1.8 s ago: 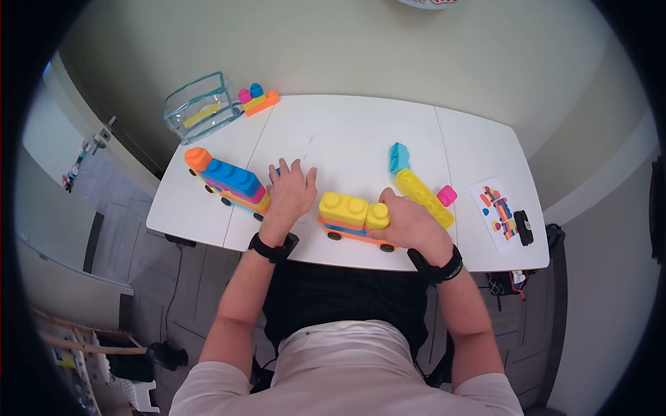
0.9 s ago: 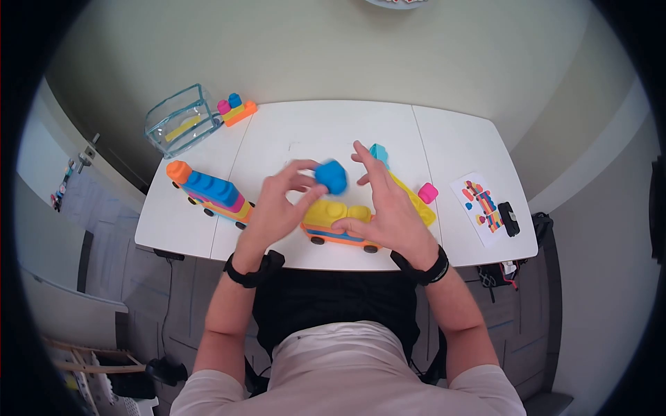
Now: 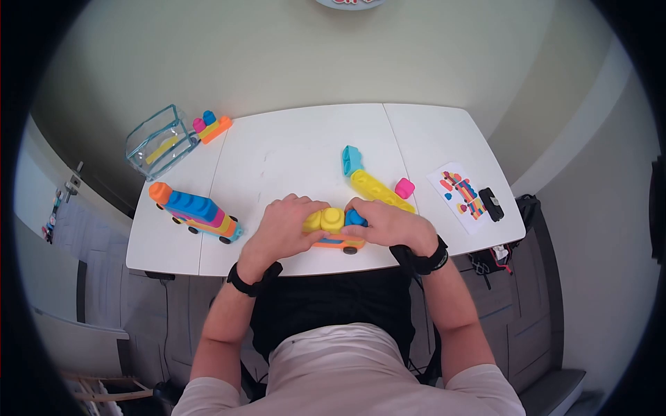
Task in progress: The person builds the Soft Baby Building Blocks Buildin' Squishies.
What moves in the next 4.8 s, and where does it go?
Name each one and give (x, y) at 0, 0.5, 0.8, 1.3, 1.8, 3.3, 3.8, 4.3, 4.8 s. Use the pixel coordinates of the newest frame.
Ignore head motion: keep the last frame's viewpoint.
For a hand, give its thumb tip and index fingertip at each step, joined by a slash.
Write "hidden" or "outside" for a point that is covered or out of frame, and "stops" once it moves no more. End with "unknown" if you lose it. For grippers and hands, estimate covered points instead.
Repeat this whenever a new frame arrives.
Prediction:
small blue block: (355, 218) (348, 215) (347, 215) (344, 210) (346, 219) stops
long yellow block: (379, 192) (379, 192) (379, 192) (379, 192) (375, 191) (334, 200) (345, 201) (340, 204) (311, 211)
block train car with orange base: (331, 235) (326, 230) (326, 231) (322, 227) (323, 227) (317, 236) stops
left hand: (324, 231)/(326, 207) (320, 226)/(318, 200) (320, 226)/(317, 201) (316, 222)/(312, 198) (314, 223)/(310, 199) (311, 216)/(315, 185) (320, 218)/(313, 185) (309, 202)/(299, 193) (289, 210)/(278, 200)
right hand: (346, 229)/(353, 215) (342, 230)/(342, 207) (343, 230)/(343, 207) (336, 227)/(342, 191) (388, 206)/(388, 186) (365, 218)/(366, 167) (356, 215)/(362, 186) (345, 218)/(353, 183) (343, 172)/(343, 156)

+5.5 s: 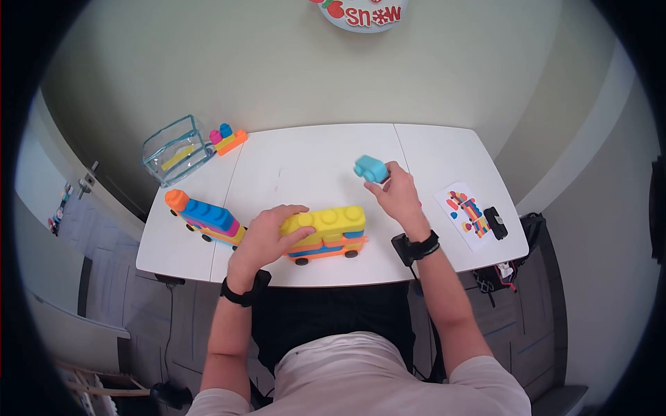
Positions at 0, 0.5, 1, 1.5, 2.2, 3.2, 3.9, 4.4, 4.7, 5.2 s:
long yellow block: (324, 223) (324, 223) (324, 223) (324, 223) (324, 223) (280, 222) (297, 209) (302, 208) stops
light blue two-stud block: (370, 170) (340, 207) (327, 208) (329, 213) (334, 213) (329, 198) (339, 186) (347, 189) stops
small pink block: (415, 204) (415, 204) (415, 204) (408, 209) (379, 208) (361, 202) (371, 191) (378, 194) stops
block train car with orange base: (326, 248) (326, 248) (326, 248) (326, 248) (326, 248) (298, 241) (309, 227) (316, 226) stops
block train car with teal base and blue top: (210, 220) (210, 220) (210, 220) (210, 220) (210, 220) (210, 220) (262, 217) (257, 204) (263, 206) (263, 204)
left hand: (311, 229)/(301, 209) (319, 233)/(315, 192) (303, 219)/(304, 194) (323, 226)/(338, 198) (331, 224)/(345, 197) (216, 218)/(199, 178) (277, 215)/(248, 191) (268, 193)/(236, 182) (281, 197)/(246, 183) (277, 195)/(244, 181)
right hand: (369, 182)/(383, 170) (355, 206)/(348, 186) (365, 207)/(364, 186) (409, 216)/(409, 197) (369, 215)/(370, 191) (344, 221)/(357, 187) (356, 211)/(361, 188) (362, 213)/(367, 189) stops

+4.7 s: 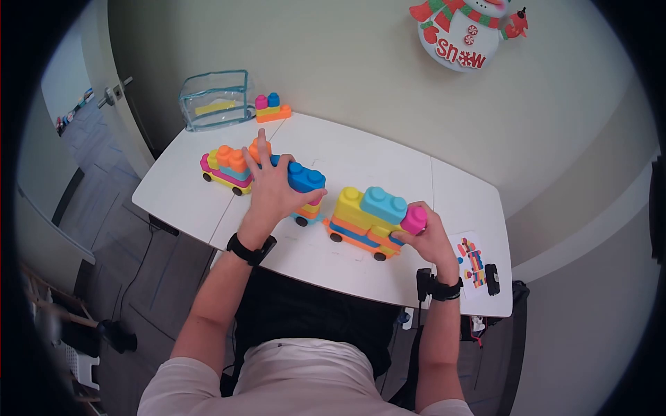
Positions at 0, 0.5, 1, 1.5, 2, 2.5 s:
long yellow block: (367, 214) (369, 214) (369, 214) (400, 198) (420, 208) (429, 209)
light blue two-stud block: (384, 205) (383, 205) (382, 205) (411, 190) (431, 200) (437, 203)
small pink block: (414, 219) (414, 220) (413, 219) (434, 211) (453, 222) (454, 225)
block train car with orange base: (362, 233) (363, 233) (364, 233) (390, 218) (409, 227) (417, 229)
block train car with teal base and blue top: (300, 190) (299, 188) (302, 189) (325, 183) (350, 184) (357, 183)
small block train car with yellow base: (227, 170) (228, 168) (230, 169) (233, 177) (276, 182) (293, 182)
left hand: (321, 189)/(290, 161) (318, 185)/(289, 158) (320, 187)/(291, 158) (285, 157)/(257, 124) (270, 181)/(262, 160) (299, 179)/(299, 152)
right hand: (393, 232)/(404, 211) (393, 233)/(403, 211) (392, 232)/(403, 211) (415, 218)/(429, 205) (433, 228)/(448, 217) (443, 224)/(456, 198)

